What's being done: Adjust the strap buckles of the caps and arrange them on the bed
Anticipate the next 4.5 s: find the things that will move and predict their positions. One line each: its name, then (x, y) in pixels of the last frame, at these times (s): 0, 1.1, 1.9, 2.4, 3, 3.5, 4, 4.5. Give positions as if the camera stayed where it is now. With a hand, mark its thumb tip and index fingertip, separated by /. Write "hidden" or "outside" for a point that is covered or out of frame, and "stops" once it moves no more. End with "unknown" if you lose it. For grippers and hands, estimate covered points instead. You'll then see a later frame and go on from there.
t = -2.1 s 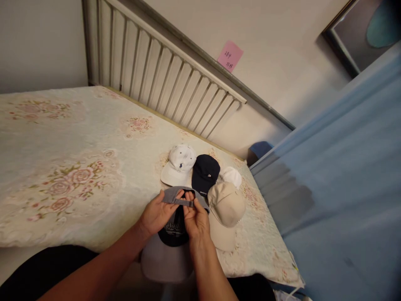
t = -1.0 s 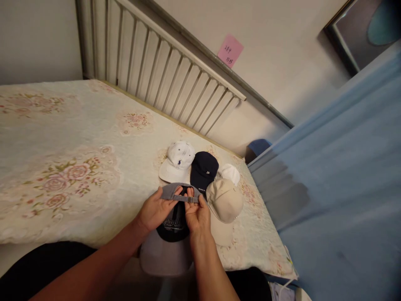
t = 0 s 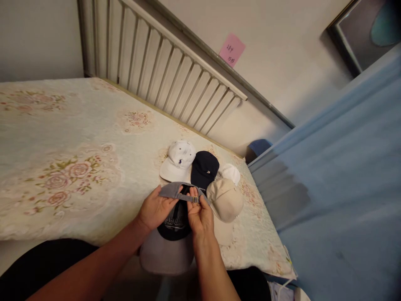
gray baseball cap with Always lettering: (174, 222) (171, 219) (189, 217) (204, 221) (206, 222) (210, 222) (210, 218) (217, 219)
left hand: (162, 186)/(173, 182) (169, 187)/(180, 183) (171, 201)/(181, 195) (191, 206)/(198, 195) (188, 207)/(196, 197) (195, 210)/(201, 198) stops
right hand: (200, 196)/(198, 191) (177, 192)/(180, 187) (203, 210)/(206, 203) (227, 220)/(226, 214) (227, 222)/(223, 214) (234, 224)/(227, 213) (234, 222)/(228, 211) (248, 221)/(246, 213)

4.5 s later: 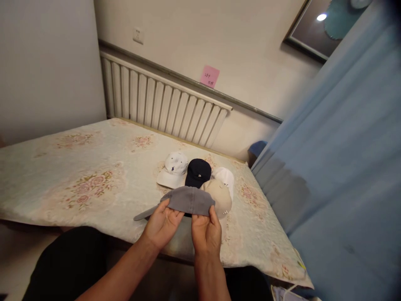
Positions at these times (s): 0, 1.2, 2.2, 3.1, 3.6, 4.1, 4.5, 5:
gray baseball cap with Always lettering: (187, 204) (186, 206) (181, 207) (175, 210) (170, 210) stops
left hand: (171, 200)/(177, 191) (176, 193)/(185, 188) (176, 197)/(182, 193) (181, 200)/(184, 194) (188, 207)/(185, 209) (187, 208)/(185, 210) (187, 206)/(186, 211) (190, 206)/(186, 211)
right hand: (212, 204)/(211, 197) (215, 203)/(213, 194) (208, 206)/(198, 198) (201, 204)/(194, 199) (194, 206)/(187, 201) stops

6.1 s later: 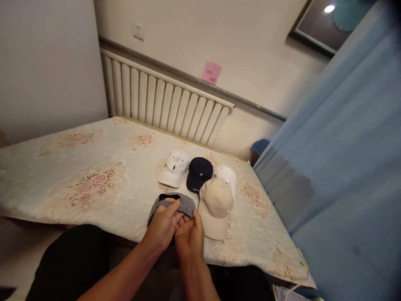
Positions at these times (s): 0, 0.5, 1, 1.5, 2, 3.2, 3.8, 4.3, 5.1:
left hand: (182, 201)/(178, 204) (182, 201)/(180, 197) (183, 200)/(182, 197) (182, 201)/(183, 195) (184, 203)/(183, 198) (181, 203)/(180, 199) (172, 190)/(174, 188) (163, 190)/(165, 187) (163, 192)/(164, 189)
right hand: (194, 209)/(188, 204) (193, 208)/(186, 202) (195, 208)/(186, 200) (196, 209)/(186, 202) (194, 209)/(187, 201) (192, 209)/(183, 204) (184, 195)/(175, 192) (173, 191)/(166, 190) (174, 193)/(169, 192)

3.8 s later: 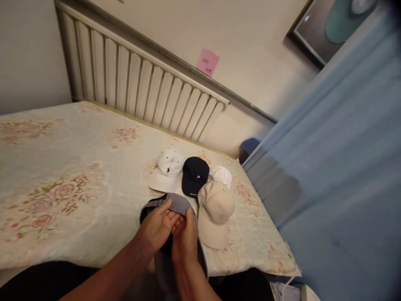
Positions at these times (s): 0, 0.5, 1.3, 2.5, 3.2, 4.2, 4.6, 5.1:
gray baseball cap with Always lettering: (173, 223) (167, 222) (165, 224) (160, 218) (162, 205) (168, 204) stops
left hand: (173, 202)/(175, 200) (159, 202)/(161, 198) (159, 203)/(161, 200) (158, 203)/(162, 200) (152, 202)/(157, 193) (147, 195)/(153, 190) (148, 197)/(154, 189) (149, 197)/(155, 189)
right hand: (190, 208)/(178, 206) (173, 203)/(164, 202) (175, 206)/(168, 203) (178, 205)/(170, 201) (179, 204)/(174, 197) (179, 205)/(176, 196) (182, 205)/(179, 199) (180, 205)/(180, 199)

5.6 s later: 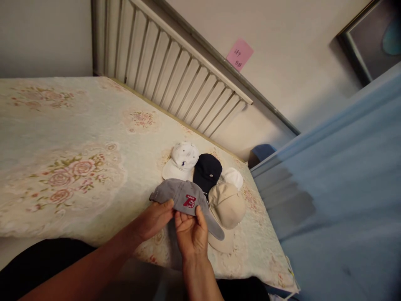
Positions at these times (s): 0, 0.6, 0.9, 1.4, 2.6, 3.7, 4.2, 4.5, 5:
gray baseball cap with Always lettering: (184, 201) (184, 199) (183, 198) (189, 219) (181, 232) (220, 235) (210, 244) (200, 234) (205, 198)
left hand: (175, 200)/(182, 186) (171, 193)/(179, 181) (170, 192)/(179, 181) (171, 194)/(175, 192) (183, 210)/(186, 210) (216, 214)/(219, 215) (204, 243)/(202, 221) (194, 242)/(193, 215) (193, 204)/(190, 188)
right hand: (198, 204)/(194, 199) (216, 255)/(225, 247) (216, 231)/(217, 219) (227, 215)/(225, 216) (219, 214)/(216, 216) (240, 255)/(228, 241) (246, 272)/(240, 244) (228, 251)/(217, 243) (219, 222)/(218, 211)

